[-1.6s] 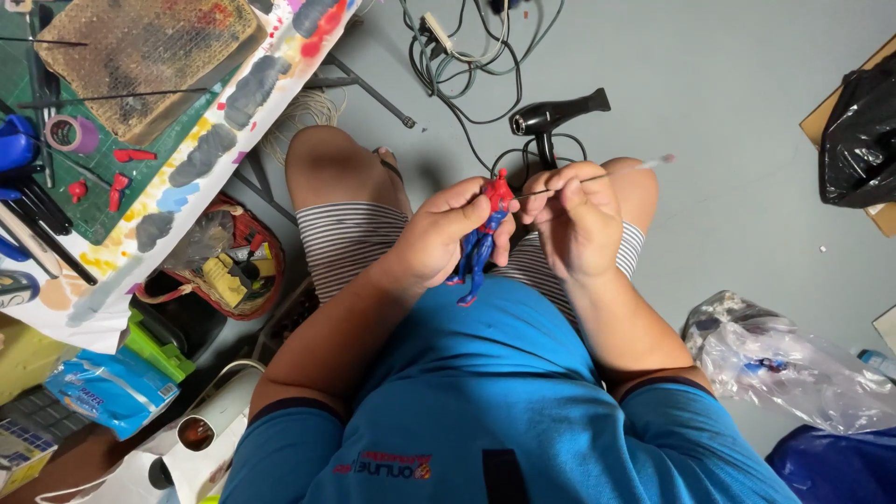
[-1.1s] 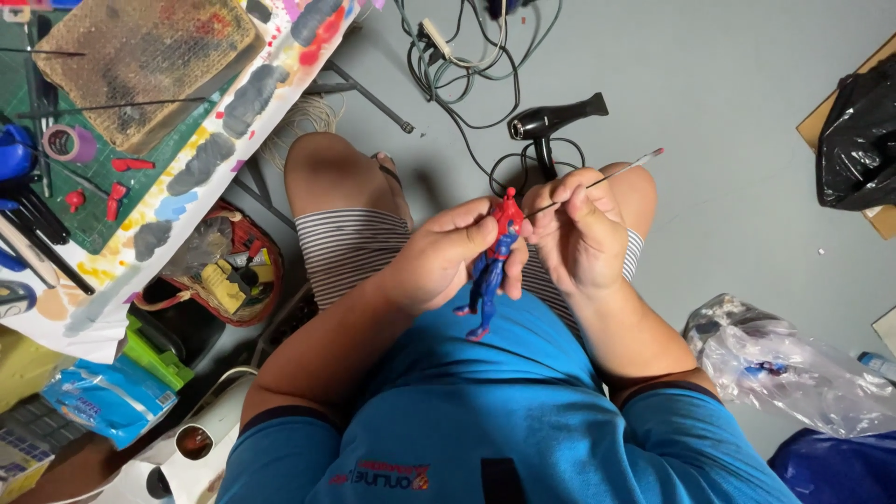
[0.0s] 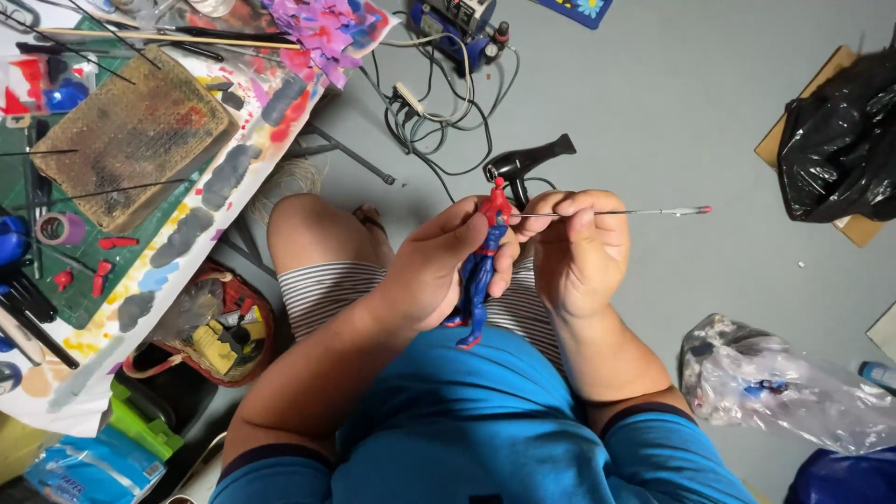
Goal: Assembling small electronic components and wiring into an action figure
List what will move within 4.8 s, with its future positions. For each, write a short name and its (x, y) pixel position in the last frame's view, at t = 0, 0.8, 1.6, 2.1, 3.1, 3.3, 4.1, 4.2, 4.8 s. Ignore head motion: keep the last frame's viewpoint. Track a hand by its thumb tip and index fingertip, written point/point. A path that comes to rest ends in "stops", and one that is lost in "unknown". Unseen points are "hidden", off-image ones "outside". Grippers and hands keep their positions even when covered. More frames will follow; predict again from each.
red and blue Spider-Man action figure: (484, 255) (483, 250) (478, 218) (482, 252) (481, 219) (479, 223) (475, 215) (478, 220) (473, 215)
thin metal rod with clip end: (610, 213) (599, 218) (556, 307) (587, 214) (585, 285) (572, 296) (561, 305) (586, 273) (554, 307)
left hand: (481, 216)/(508, 236) (482, 218)/(506, 220) (485, 224)/(488, 203) (479, 229)/(498, 236) (482, 224)/(483, 213) (477, 226)/(486, 213) (483, 220)/(474, 192) (480, 223)/(486, 208) (481, 222)/(469, 193)
right hand: (590, 212)/(568, 213) (577, 215)/(553, 217) (515, 266)/(511, 258) (570, 215)/(547, 217) (541, 255)/(529, 249) (535, 261)/(523, 258) (512, 261)/(515, 255) (549, 253)/(533, 246) (503, 266)/(506, 256)

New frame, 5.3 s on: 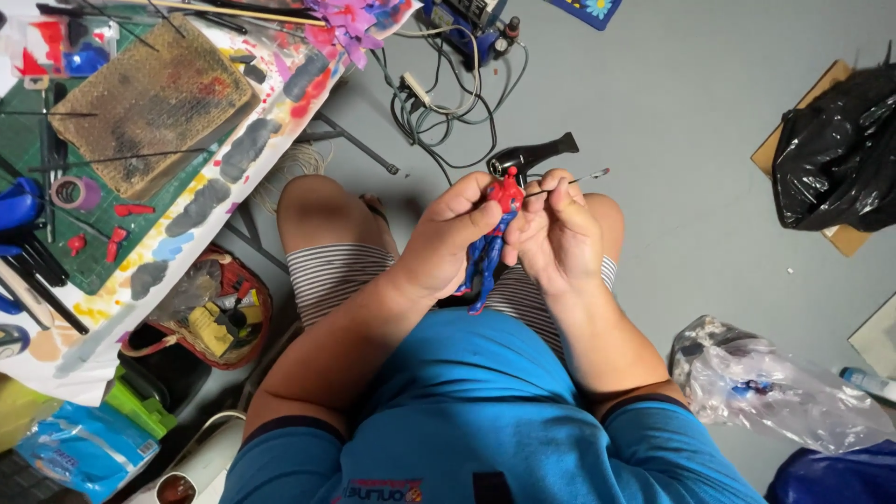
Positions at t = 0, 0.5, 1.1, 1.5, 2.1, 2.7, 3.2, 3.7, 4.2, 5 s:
red and blue Spider-Man action figure: (494, 232) (497, 202) (487, 234) (518, 207) (518, 204) (521, 238) (517, 238) (513, 246) stops
thin metal rod with clip end: (566, 183) (586, 192) (568, 192) (560, 311) (617, 262) (649, 229) (624, 203) (627, 222) (612, 204) (588, 185)
left hand: (502, 205)/(510, 208) (504, 205)/(504, 195) (492, 206)/(511, 200) (520, 221)/(508, 188) (518, 264)/(531, 262) (520, 242)/(522, 217) (523, 246)/(516, 216) (517, 245)/(510, 218) (511, 228)/(495, 211) (516, 233)/(503, 216)
right hand: (562, 187)/(547, 188) (581, 192)/(564, 190) (564, 192)/(544, 197) (524, 280)/(525, 264) (611, 266)/(594, 263) (611, 236)/(589, 235) (602, 206)/(583, 209) (597, 222)/(575, 225) (587, 201)/(571, 201) (576, 188)/(559, 193)

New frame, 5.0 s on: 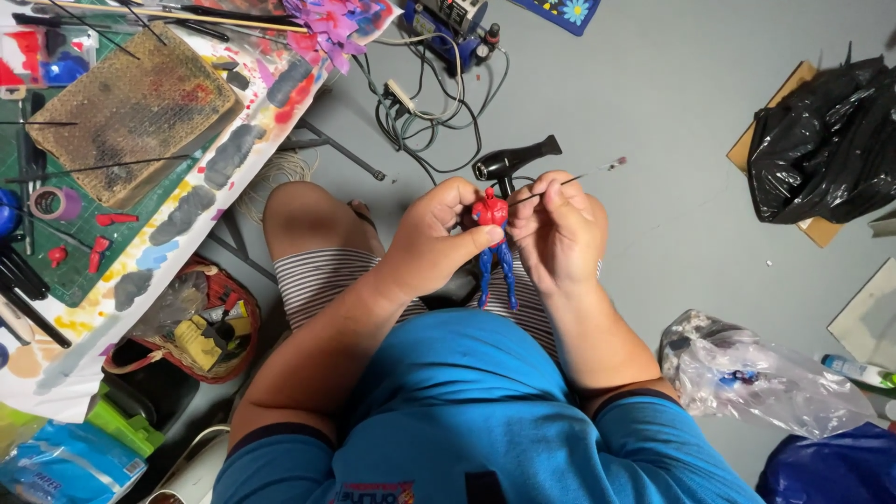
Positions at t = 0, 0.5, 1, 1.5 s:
red and blue Spider-Man action figure: (493, 241) (478, 213) (498, 197) (495, 194)
thin metal rod with clip end: (568, 182) (608, 197) (592, 194) (648, 153)
left hand: (500, 230)/(487, 214) (479, 196)/(473, 168) (479, 204)/(466, 189) (487, 225)/(503, 213)
right hand: (557, 185)/(540, 191) (589, 188)/(572, 180) (584, 175)/(576, 158) (620, 128)/(595, 106)

